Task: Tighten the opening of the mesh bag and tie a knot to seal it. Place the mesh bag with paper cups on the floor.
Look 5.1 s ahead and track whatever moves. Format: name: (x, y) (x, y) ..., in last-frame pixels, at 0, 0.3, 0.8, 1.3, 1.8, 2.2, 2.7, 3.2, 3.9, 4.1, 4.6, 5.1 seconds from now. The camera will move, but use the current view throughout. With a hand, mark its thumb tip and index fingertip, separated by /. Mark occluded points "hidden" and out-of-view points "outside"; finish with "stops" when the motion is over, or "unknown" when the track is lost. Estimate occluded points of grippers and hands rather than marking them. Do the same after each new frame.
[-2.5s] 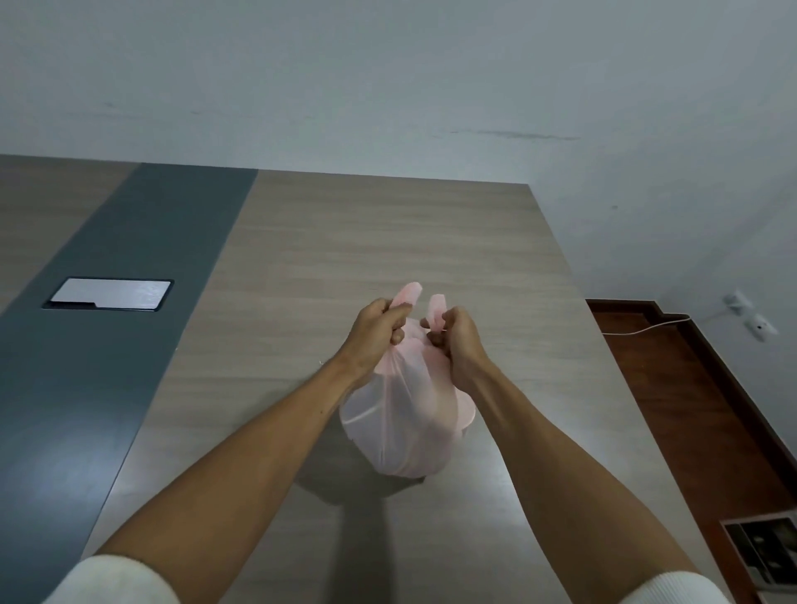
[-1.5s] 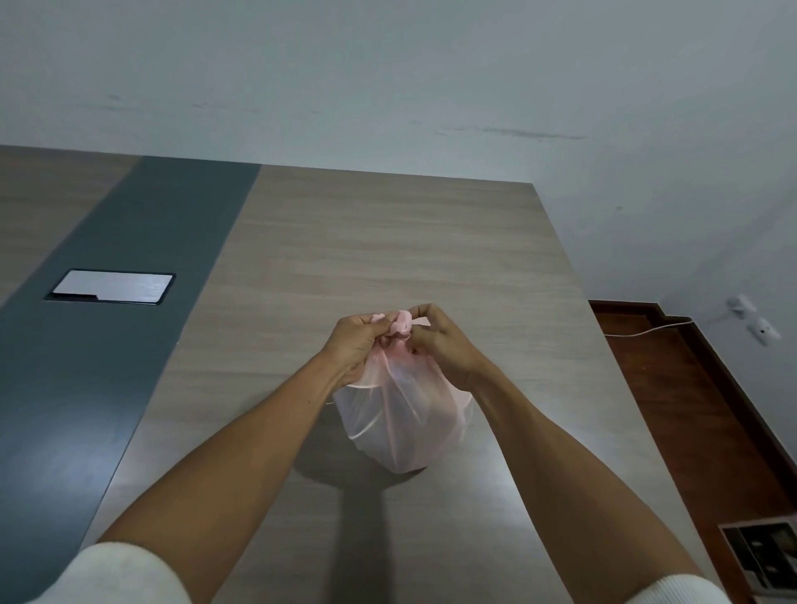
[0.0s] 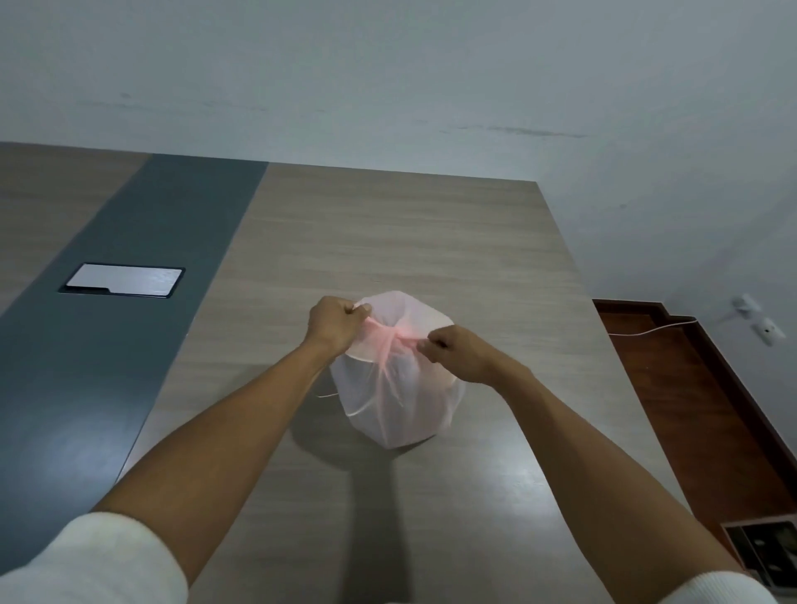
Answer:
pink mesh bag of paper cups: (397, 371) (396, 374) (403, 384) (403, 386) (400, 388) (404, 389) (398, 381) (390, 370) (394, 370) (430, 369) (629, 445) outside
left hand: (366, 307)/(359, 330) (359, 317)/(340, 338) (399, 319)/(396, 312) (409, 330)/(408, 323) (405, 323)/(402, 322) (392, 332)/(389, 333) (388, 322)/(378, 316) (361, 320)/(350, 321) (362, 337)/(349, 326) (405, 332)/(391, 319) (630, 412)/(614, 376) outside
right hand: (421, 342)/(440, 363) (431, 352)/(443, 369) (420, 324)/(425, 313) (410, 333)/(423, 317) (412, 316)/(411, 325) (407, 324)/(411, 330) (409, 299)/(416, 336) (417, 343)/(424, 356) (435, 356)/(460, 358) (479, 368)/(503, 370) (742, 505)/(713, 484) outside

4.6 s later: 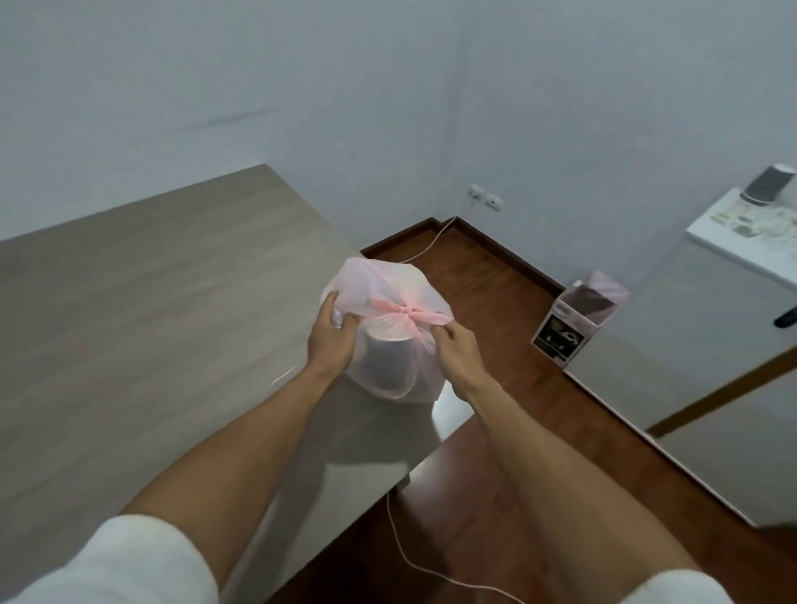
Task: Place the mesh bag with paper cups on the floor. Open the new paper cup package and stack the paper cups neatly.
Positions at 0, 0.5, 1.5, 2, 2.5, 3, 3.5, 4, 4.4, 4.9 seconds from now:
pink mesh bag of paper cups: (390, 331) (537, 292) (584, 212) (551, 240) (528, 289) (530, 299) (533, 303) (533, 303) (533, 303) hidden
left hand: (353, 308)/(336, 289) (529, 270)/(510, 247) (585, 183)/(560, 173) (551, 216)/(535, 213) (522, 272)/(512, 270) (526, 283)/(518, 278) (574, 210)/(566, 210) (666, 164)/(661, 166) (768, 181)/(760, 182) outside
right hand: (439, 324)/(425, 322) (610, 287)/(595, 276) (632, 194)/(622, 191) (586, 223)/(580, 223) (551, 278)/(550, 277) (550, 287)/(556, 287) (592, 223)/(590, 222) (699, 184)/(697, 181) outside outside

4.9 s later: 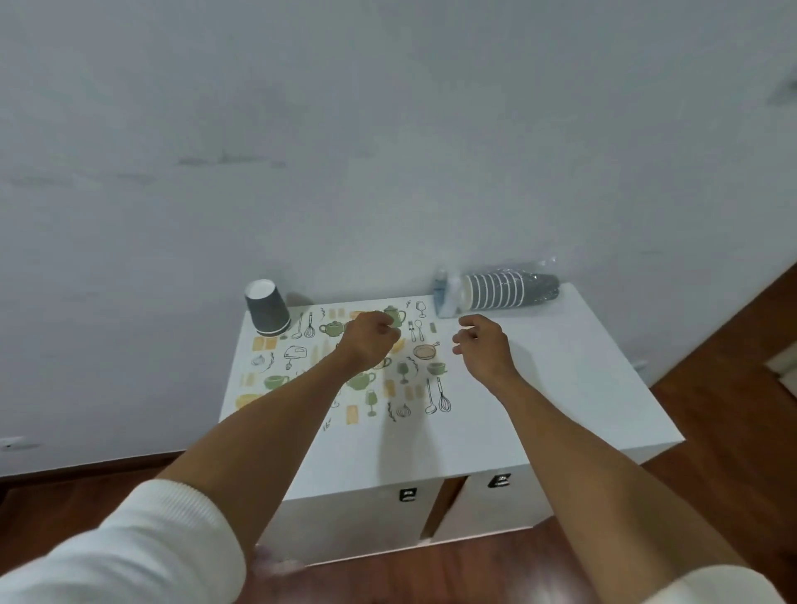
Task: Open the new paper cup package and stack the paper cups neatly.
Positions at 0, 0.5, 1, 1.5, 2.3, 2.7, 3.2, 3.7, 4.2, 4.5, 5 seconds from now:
stack of gray paper cups: (486, 291) (483, 288) (483, 287) (471, 293) (438, 301) (416, 304) (417, 302) (404, 281) (328, 232) (259, 219) (249, 257)
stack of gray paper cups: (533, 289) (530, 286) (517, 292) (497, 303) (451, 315) (439, 319) (436, 322) (436, 301) (401, 298) (379, 312) (379, 328)
clear plastic cup packaging: (497, 290) (495, 290) (494, 293) (474, 303) (440, 313) (430, 318) (429, 321) (430, 301) (390, 298) (367, 311) (368, 326)
left hand: (393, 333)/(396, 334) (450, 289)/(441, 287) (467, 274)/(453, 276) (472, 269)/(456, 282) (410, 306)/(415, 297) (407, 326)/(402, 297) (420, 331)/(410, 301) (401, 306)/(382, 291) (324, 269)/(312, 263) (281, 256)/(239, 243) (281, 299)/(252, 284)
right hand: (467, 337)/(460, 326) (517, 303)/(511, 294) (516, 309)/(523, 271) (531, 309)/(525, 294) (471, 332)/(441, 287) (455, 338)/(433, 296) (441, 334)/(427, 303) (441, 316)/(434, 280) (393, 314)/(399, 281) (367, 329)/(375, 292) (381, 340)/(374, 310)

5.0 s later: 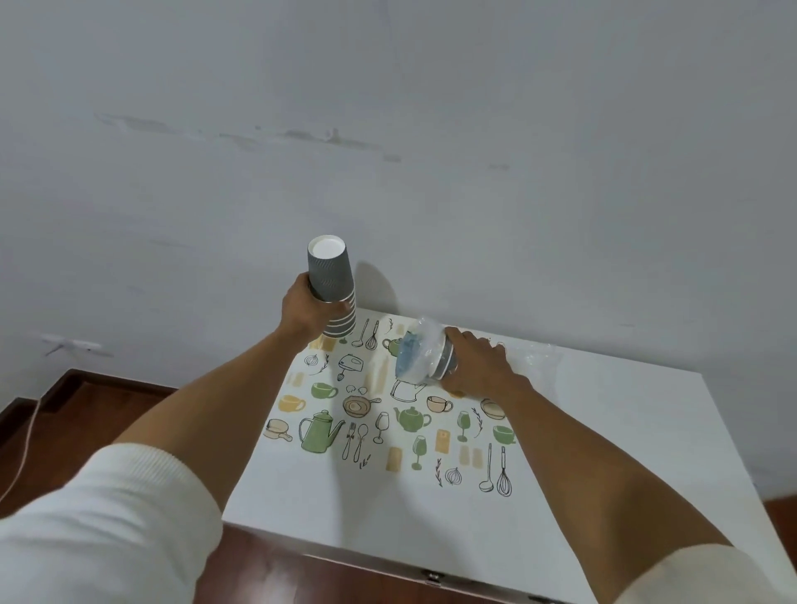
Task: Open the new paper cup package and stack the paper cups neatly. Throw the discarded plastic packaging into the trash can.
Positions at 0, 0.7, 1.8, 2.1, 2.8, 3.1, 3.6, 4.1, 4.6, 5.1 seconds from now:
stack of gray paper cups: (331, 276) (334, 295) stops
stack of gray paper cups: (446, 359) (457, 360) (437, 346) (426, 359) (415, 284) (347, 192) (332, 253) stops
clear plastic cup packaging: (433, 352) (444, 355) (469, 353) (458, 368) (443, 336) (432, 329) (431, 338) (437, 328) (450, 326) (460, 338)
left hand: (351, 306)/(326, 280) (386, 345)/(389, 351) (418, 326)/(419, 326) (419, 358)/(412, 334) (414, 280)/(398, 291) (373, 225)/(332, 189) (353, 279)/(323, 252) (436, 350)/(422, 340) (423, 290)/(402, 258) (429, 333)/(440, 318)
right hand: (447, 381)/(447, 342) (480, 405)/(476, 327) (518, 377)/(486, 330) (445, 387)/(452, 317) (467, 338)/(464, 308) (456, 332)/(451, 303) (454, 342)/(450, 312) (443, 340)/(452, 301) (478, 327)/(471, 322) (494, 341)/(497, 320)

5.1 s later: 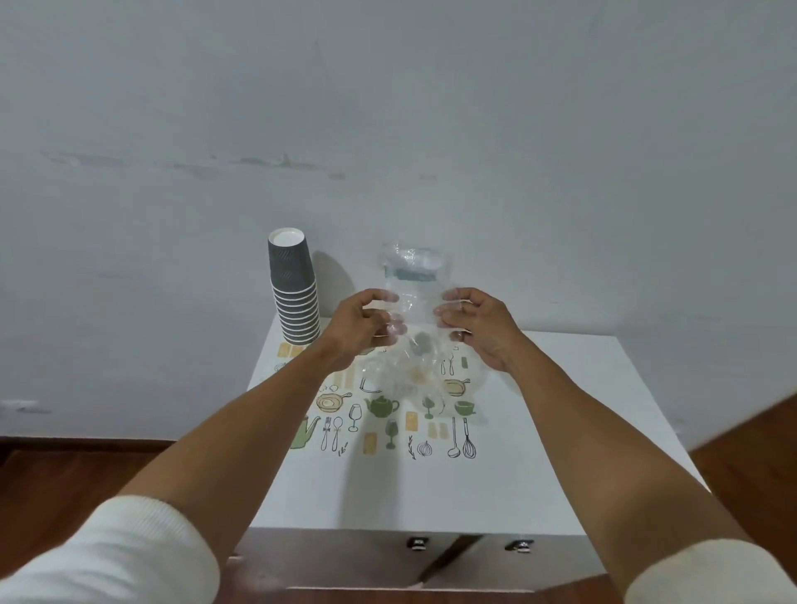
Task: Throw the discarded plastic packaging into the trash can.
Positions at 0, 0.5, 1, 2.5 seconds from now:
clear plastic cup packaging: (415, 321) (396, 418) (248, 432) (212, 517)
left hand: (388, 320)/(396, 307) (386, 380)/(390, 385) (233, 459)/(233, 438) (186, 529)/(191, 518)
right hand: (443, 320)/(443, 303) (436, 384)/(420, 383) (266, 461)/(294, 411) (235, 500)/(249, 478)

